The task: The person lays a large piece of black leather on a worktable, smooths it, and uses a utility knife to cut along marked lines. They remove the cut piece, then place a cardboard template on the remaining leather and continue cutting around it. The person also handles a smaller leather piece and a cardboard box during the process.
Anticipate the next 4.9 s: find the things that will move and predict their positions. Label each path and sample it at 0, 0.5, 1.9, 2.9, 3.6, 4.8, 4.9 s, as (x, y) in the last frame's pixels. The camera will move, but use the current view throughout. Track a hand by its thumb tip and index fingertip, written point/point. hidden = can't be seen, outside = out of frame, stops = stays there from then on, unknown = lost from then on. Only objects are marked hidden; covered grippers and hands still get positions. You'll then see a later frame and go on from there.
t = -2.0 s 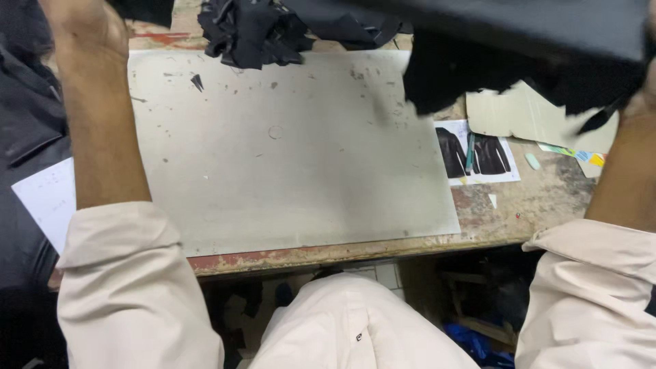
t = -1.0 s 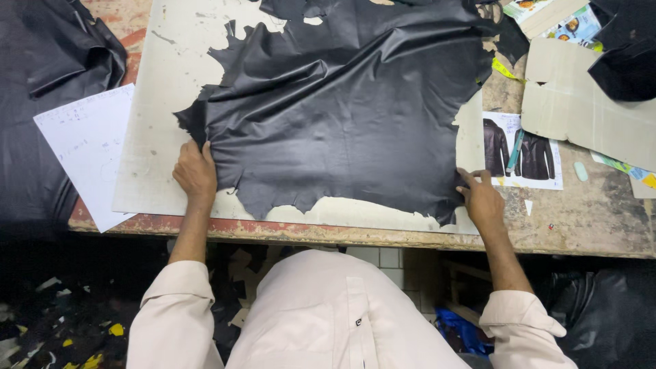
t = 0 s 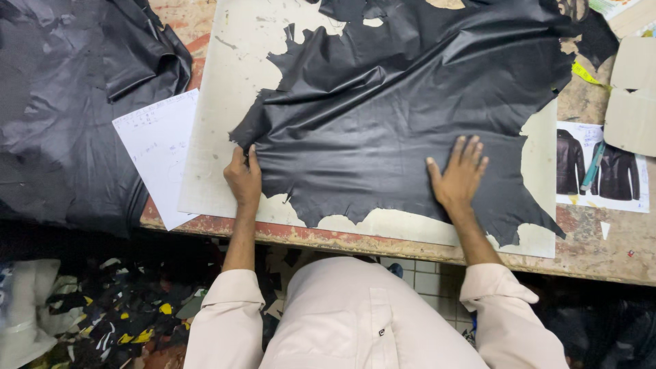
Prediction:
large black leather hide: (405, 118) (409, 125) (403, 122) outside (388, 127) (386, 147) (387, 147)
right hand: (429, 159)/(466, 136) (276, 244)/(276, 188) (406, 187)/(416, 163) outside (524, 224)/(512, 222) (480, 263)/(474, 262) (480, 263)/(475, 264)

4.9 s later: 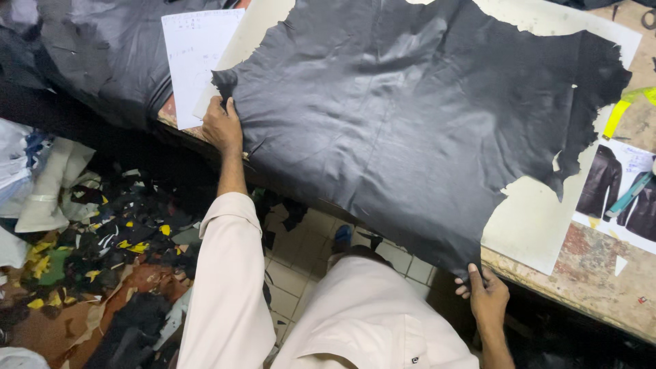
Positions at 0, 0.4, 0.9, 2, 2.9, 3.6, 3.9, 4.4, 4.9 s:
large black leather hide: (408, 113) (395, 115) (390, 109) (434, 40) (432, 74) (430, 89) (398, 85) (422, 62) (462, 72)
left hand: (231, 93)/(221, 97) (231, 92)/(219, 94) (236, 95)/(216, 98) (262, 39)/(259, 39) (262, 103)/(261, 101) (250, 89)/(245, 91) (331, 111)/(326, 80) unknown
right hand: (470, 265)/(465, 266) (473, 267)/(466, 270) (454, 270)/(451, 271) (585, 193)/(604, 190) (474, 171)/(508, 153) (353, 124)/(385, 96) (281, 139)/(282, 105) (478, 186)/(515, 168) (517, 217)/(560, 210)

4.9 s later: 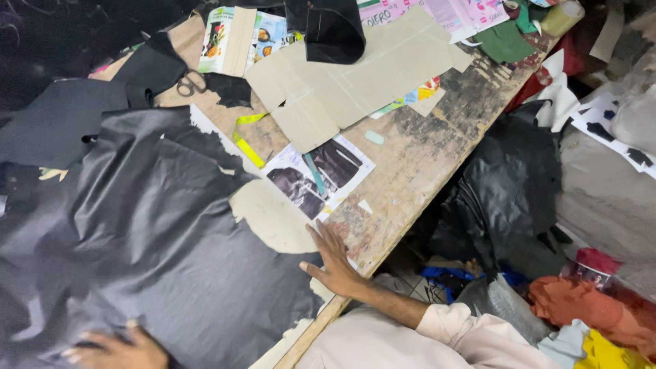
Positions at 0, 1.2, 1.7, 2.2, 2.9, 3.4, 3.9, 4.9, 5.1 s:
large black leather hide: (144, 251) hidden hidden (117, 303) stops
curved colourful cardboard template: hidden (519, 4) (519, 4) outside (364, 126) (387, 58) (318, 202) (245, 265) (246, 286)
long beige cardboard template with pink back: hidden hidden hidden outside (327, 109) (279, 186) outside outside outside
small white card template with green back: hidden outside outside (503, 39) (387, 172) stops
left hand: (165, 303)/(111, 314) (361, 134)/(351, 108) (343, 159)/(333, 138) (373, 125)/(355, 101) (354, 150)/(349, 126) (273, 253)/(263, 239) outside outside outside
right hand: (306, 259)/(311, 223) (518, 37)/(531, 8) outside outside (392, 105)/(384, 100) (424, 82)/(412, 73) (336, 226)/(325, 220) (191, 278)/(192, 277) (187, 296)/(187, 293)

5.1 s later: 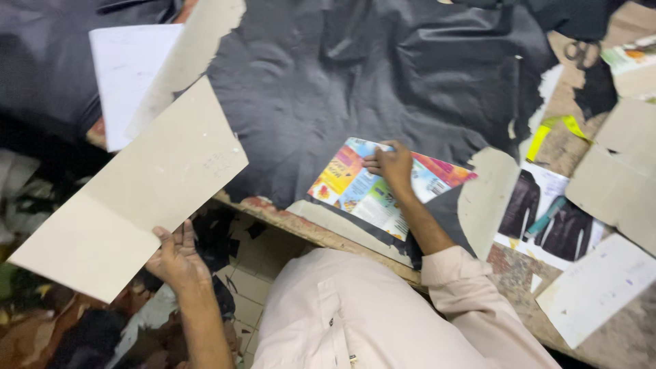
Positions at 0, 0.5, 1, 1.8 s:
long beige cardboard template with pink back: (133, 190) (188, 161) (158, 147) (253, 115)
left hand: (158, 227)/(150, 220) (196, 192)/(193, 185) (172, 188)/(169, 180) (222, 131)/(225, 130)
right hand: (377, 147)/(376, 145) (361, 176)/(368, 156) (350, 199)/(365, 164) (352, 198)/(366, 166)

